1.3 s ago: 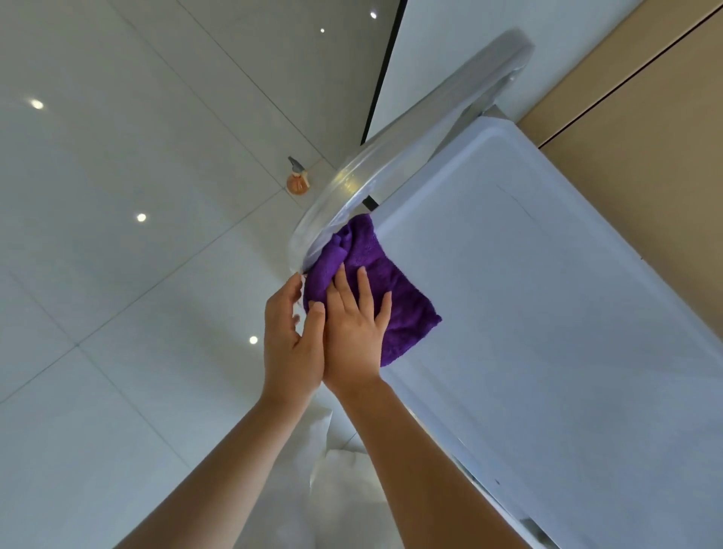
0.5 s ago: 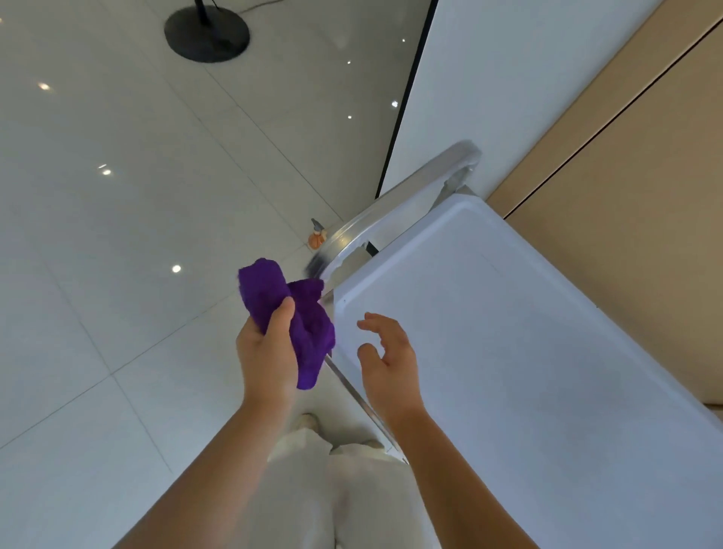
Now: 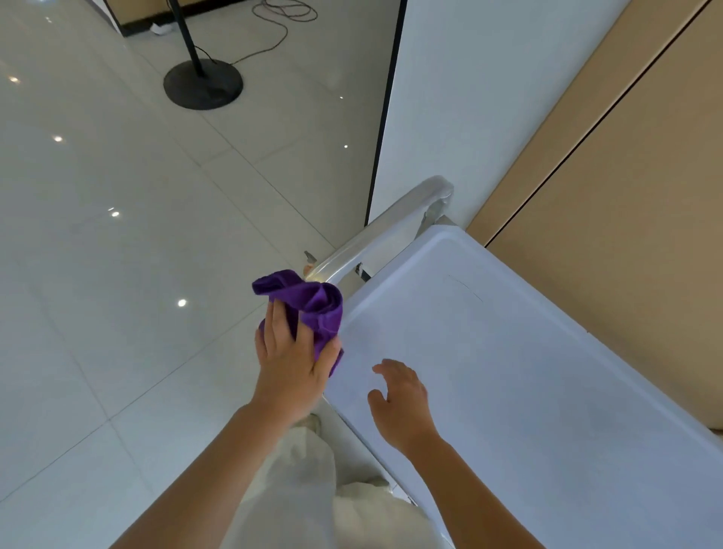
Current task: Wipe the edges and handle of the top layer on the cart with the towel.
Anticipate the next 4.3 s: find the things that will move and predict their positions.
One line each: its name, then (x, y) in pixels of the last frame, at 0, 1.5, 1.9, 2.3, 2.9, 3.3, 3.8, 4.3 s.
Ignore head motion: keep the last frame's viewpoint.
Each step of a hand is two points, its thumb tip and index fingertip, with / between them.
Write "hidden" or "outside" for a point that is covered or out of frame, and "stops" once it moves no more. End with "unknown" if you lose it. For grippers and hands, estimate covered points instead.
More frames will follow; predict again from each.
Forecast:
purple towel: (303, 308) (436, 204) (447, 213) (458, 206) (442, 210) (399, 229) (349, 276) (337, 274)
left hand: (333, 329)/(310, 306) (450, 195)/(431, 171) (465, 185)/(454, 179) (469, 201)/(460, 199) (467, 188)/(450, 189) (433, 211)/(428, 217) (373, 264)/(367, 255) (346, 282)/(319, 272)
right hand: (378, 382)/(375, 357) (413, 308)/(426, 303) (407, 321)/(427, 298) (407, 321)/(428, 297) (407, 319)/(426, 300) (405, 315)/(424, 293) stops

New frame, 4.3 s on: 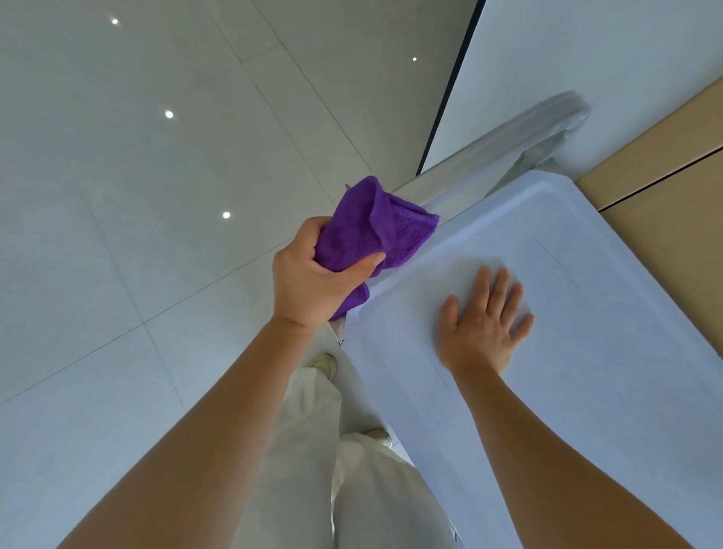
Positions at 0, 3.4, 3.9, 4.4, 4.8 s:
purple towel: (371, 235) hidden hidden (509, 189) (534, 181)

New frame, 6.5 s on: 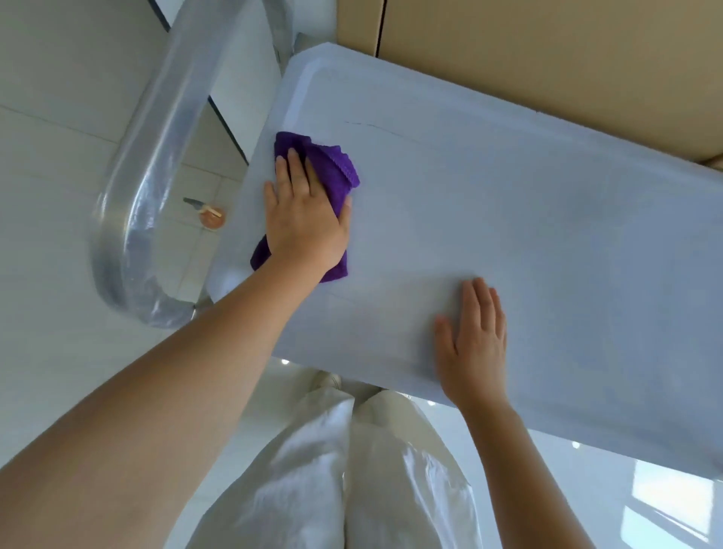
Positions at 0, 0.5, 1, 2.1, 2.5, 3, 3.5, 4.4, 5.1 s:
purple towel: (311, 204) (407, 233) (313, 346) (403, 358) (454, 370) (592, 410) (697, 440) outside outside
left hand: (343, 193)/(301, 155) (455, 237)/(438, 189) (363, 357)/(337, 306) (435, 393)/(446, 333) (469, 409)/(483, 345) (636, 443)/(628, 386) outside outside outside
right hand: (443, 315)/(469, 279) (473, 325)/(490, 299) (483, 332)/(479, 309) (479, 337)/(479, 314) (598, 406)/(594, 376) (696, 453)/(693, 402) outside outside outside

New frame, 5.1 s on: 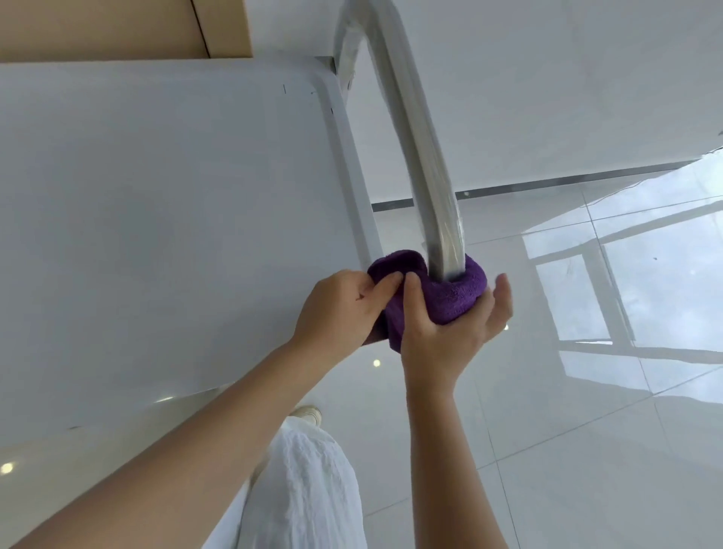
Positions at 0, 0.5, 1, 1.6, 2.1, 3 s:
purple towel: (429, 299) (416, 251) (384, 140) (365, 56) (350, 48) (416, 183)
left hand: (396, 267)/(362, 308) (338, 212)/(336, 187) (337, 187)/(325, 165) (341, 188)/(327, 161) (338, 185)/(325, 157) (346, 199)/(331, 168)
right hand: (406, 275)/(462, 265) (409, 204)/(465, 207) (379, 67)/(431, 86) (351, 10)/(360, 13) (337, 8)/(347, 4) (397, 124)/(413, 141)

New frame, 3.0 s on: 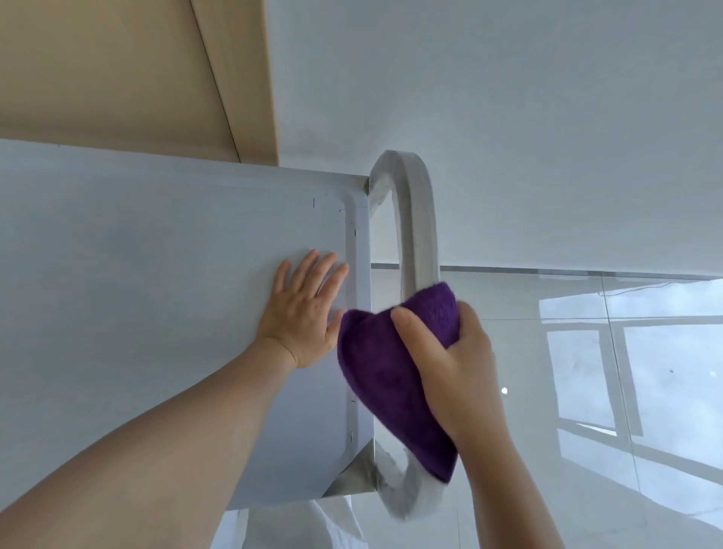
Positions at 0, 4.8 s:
purple towel: (401, 368) outside
right hand: (392, 307)/(410, 311) outside

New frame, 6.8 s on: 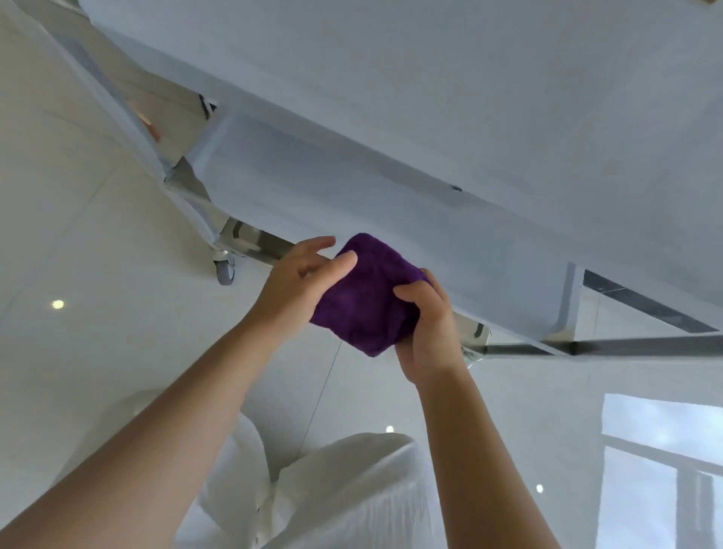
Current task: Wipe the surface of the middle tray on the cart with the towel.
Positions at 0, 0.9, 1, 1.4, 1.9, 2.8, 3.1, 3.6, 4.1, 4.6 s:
purple towel: (368, 294) (288, 246) (274, 227) (247, 195) (237, 183) (250, 130) (265, 100) (294, 61) (307, 84) (264, 169)
left hand: (361, 255)/(357, 267) (247, 234)/(256, 208) (233, 195)/(234, 180) (210, 156)/(213, 121) (185, 194)/(183, 166) (218, 147)/(218, 136) (231, 142)/(210, 107) (230, 141)/(213, 110) (218, 143)/(230, 148) (215, 150)/(236, 142)
right hand: (388, 295)/(387, 281) (327, 216)/(326, 219) (315, 199)/(320, 209) (268, 171)/(284, 142) (202, 207)/(193, 168) (227, 142)/(210, 114) (242, 100)/(232, 73) (267, 54)/(267, 32) (277, 73)/(285, 50) (227, 179)/(224, 143)

